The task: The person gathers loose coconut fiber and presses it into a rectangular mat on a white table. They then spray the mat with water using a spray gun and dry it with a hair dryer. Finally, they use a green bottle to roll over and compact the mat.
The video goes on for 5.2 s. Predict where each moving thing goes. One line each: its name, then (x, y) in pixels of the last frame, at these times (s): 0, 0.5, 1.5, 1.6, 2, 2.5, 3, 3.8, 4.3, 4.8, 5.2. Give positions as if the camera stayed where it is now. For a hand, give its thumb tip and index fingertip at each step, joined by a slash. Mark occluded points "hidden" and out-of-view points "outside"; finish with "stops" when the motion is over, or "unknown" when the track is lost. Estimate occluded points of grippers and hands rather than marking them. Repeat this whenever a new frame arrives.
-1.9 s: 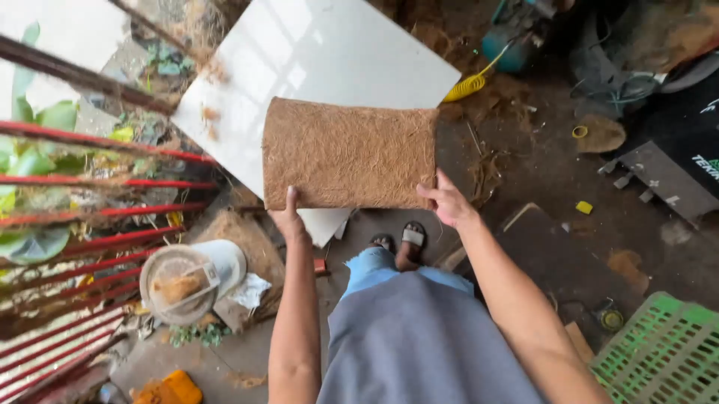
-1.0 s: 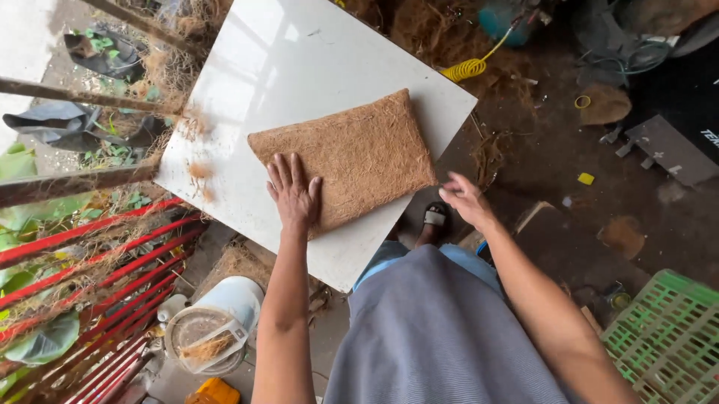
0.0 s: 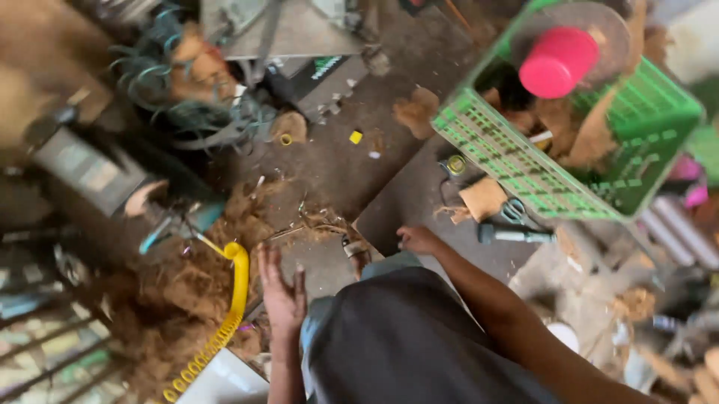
loose coconut fiber clump: (412, 114) (412, 114) (412, 114) (412, 114) (412, 114) (426, 96) (507, 43) (321, 346) (276, 374) outside outside
left hand: (301, 270)/(275, 248) (391, 185)/(401, 165) (407, 118)/(406, 111) (409, 119)/(409, 109) (416, 121)/(415, 122) (412, 90)/(412, 85) (492, 27)/(494, 24) (323, 346)/(329, 348) (297, 380)/(301, 381) outside outside
right hand: (399, 246)/(397, 234) (434, 223)/(434, 223) (530, 105)/(531, 112) unknown

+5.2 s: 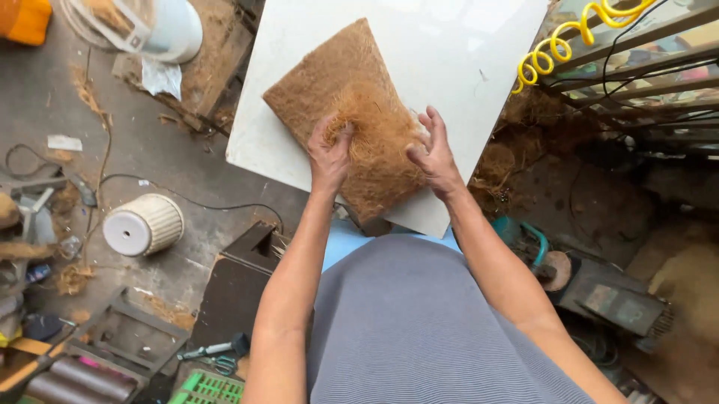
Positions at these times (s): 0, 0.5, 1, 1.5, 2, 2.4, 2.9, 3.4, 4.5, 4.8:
loose coconut fiber clump: (371, 129) (321, 137) (266, 135) (265, 141) stops
coconut fiber tuft: hidden hidden (481, 149) (463, 169) (479, 171) (477, 183) (469, 180) (443, 167) (402, 131) (401, 141)
left hand: (346, 127)/(341, 112) (260, 115)/(259, 109) (283, 156)/(263, 131) (252, 140)/(238, 138) (376, 156)/(375, 153) (410, 156)/(406, 155) (408, 148)/(409, 150) (420, 123)/(416, 108) (399, 140)/(398, 114) (387, 133)/(387, 107)
right hand: (409, 142)/(430, 109) (406, 166)/(410, 157) (480, 150)/(478, 141) (461, 165)/(463, 157) (473, 172)/(476, 166) (473, 187)/(475, 181) (470, 175)/(470, 168) (445, 162)/(447, 155) (413, 136)/(418, 137) (428, 147)/(426, 146)

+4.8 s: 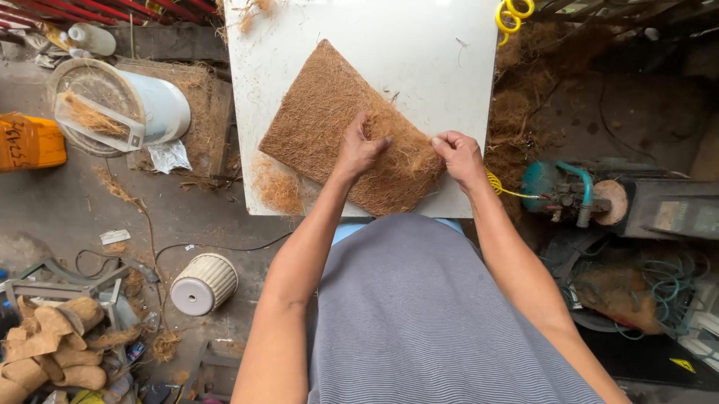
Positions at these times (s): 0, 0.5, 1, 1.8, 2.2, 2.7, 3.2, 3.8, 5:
coconut fiber tuft: (404, 144) (400, 133) (395, 133) (387, 128) (383, 129) (387, 130) (396, 141) (372, 151) (354, 94)
left hand: (387, 142)/(379, 117) (399, 143)/(393, 130) (401, 142)/(376, 105) (391, 151)/(366, 104) (383, 151)/(356, 110) (393, 146)/(364, 115) (397, 155)/(386, 126) (364, 147)/(354, 142) (356, 85)/(355, 73)
right hand: (432, 139)/(430, 138) (406, 130)/(406, 130) (420, 115)/(419, 119) (400, 141)/(407, 130) (401, 145)/(407, 130) (397, 152)/(403, 141) (406, 125)/(408, 110) (566, 145)/(600, 129) (374, 89)/(366, 71)

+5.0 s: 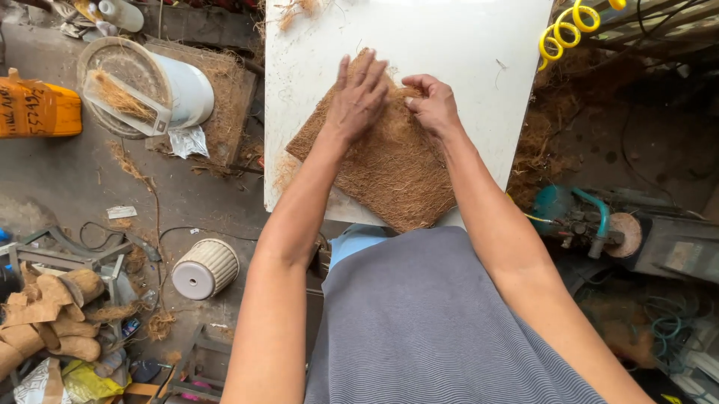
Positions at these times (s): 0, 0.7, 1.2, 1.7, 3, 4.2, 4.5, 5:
loose coconut fiber clump: (284, 174) (284, 174) (284, 174) (284, 174) (297, 194) stops
coconut fiber tuft: hidden hidden hidden hidden (433, 175) (420, 139) (419, 139) (416, 127)
left hand: (391, 99)/(390, 86) (374, 57)/(371, 55) (392, 99)/(395, 67) (326, 89)/(321, 53) (291, 190)/(279, 184) (408, 142)/(386, 117) (401, 128)/(393, 117) (398, 109)/(399, 111)
right hand: (408, 105)/(402, 85) (394, 118)/(401, 101) (400, 124)/(406, 103) (433, 132)/(438, 114) (419, 183)/(421, 172) (425, 126)/(427, 127) (434, 116)/(436, 127) (426, 142)/(428, 132)

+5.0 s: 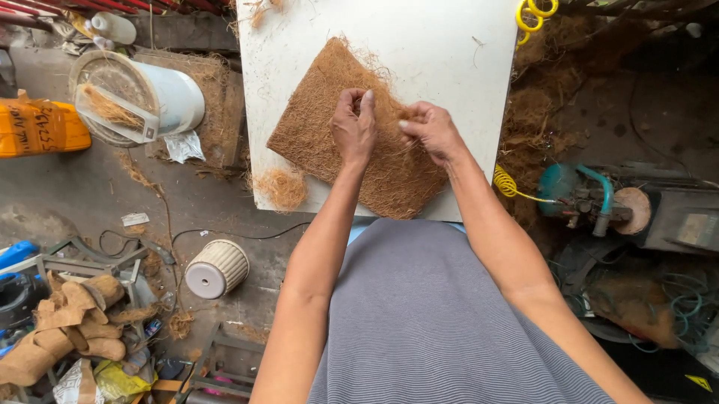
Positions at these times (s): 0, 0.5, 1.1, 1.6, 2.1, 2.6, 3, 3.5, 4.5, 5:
loose coconut fiber clump: (281, 187) (281, 187) (281, 187) (281, 187) (285, 187) (284, 198) (292, 213) (328, 227) (344, 229) (292, 180)
left hand: (367, 95)/(368, 97) (394, 117)/(392, 79) (396, 123)/(383, 77) (302, 156)/(270, 131) (286, 192)/(277, 190) (291, 214)/(264, 178) (292, 228)/(280, 184) (309, 241)/(320, 216) (330, 238)/(329, 223) (278, 175)/(274, 170)
right hand: (399, 127)/(402, 116) (410, 129)/(411, 122) (403, 101)/(402, 107) (372, 125)/(382, 94) (308, 210)/(294, 181) (302, 189)/(297, 185) (303, 202)/(294, 200) (340, 205)/(336, 208) (381, 200)/(384, 204) (475, 149)/(476, 144)

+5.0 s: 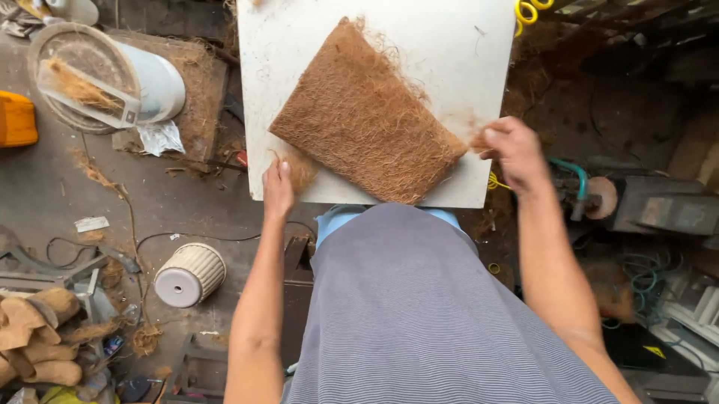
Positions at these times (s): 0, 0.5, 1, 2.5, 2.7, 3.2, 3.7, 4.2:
rectangular coconut fiber mat: (364, 116) (364, 116) (364, 116) (364, 116) (364, 116) (364, 116) (364, 116) (390, 104)
coconut fiber tuft: (476, 137) (441, 144) (438, 137) (440, 139) (442, 142) hidden hidden hidden
left hand: (282, 164)/(274, 161) (267, 173)/(230, 156) (422, 135)/(430, 132) (437, 152)/(437, 111) (439, 153)/(440, 111) (406, 128)/(408, 87) (348, 111)/(319, 78) (321, 85)/(321, 68)
right hand: (486, 135)/(486, 130) (461, 140)/(463, 136) (445, 140)/(445, 132) (452, 137)/(454, 141) (462, 143)/(461, 139) (438, 135)/(443, 106) (542, 113)/(536, 99) (493, 119)/(495, 108)

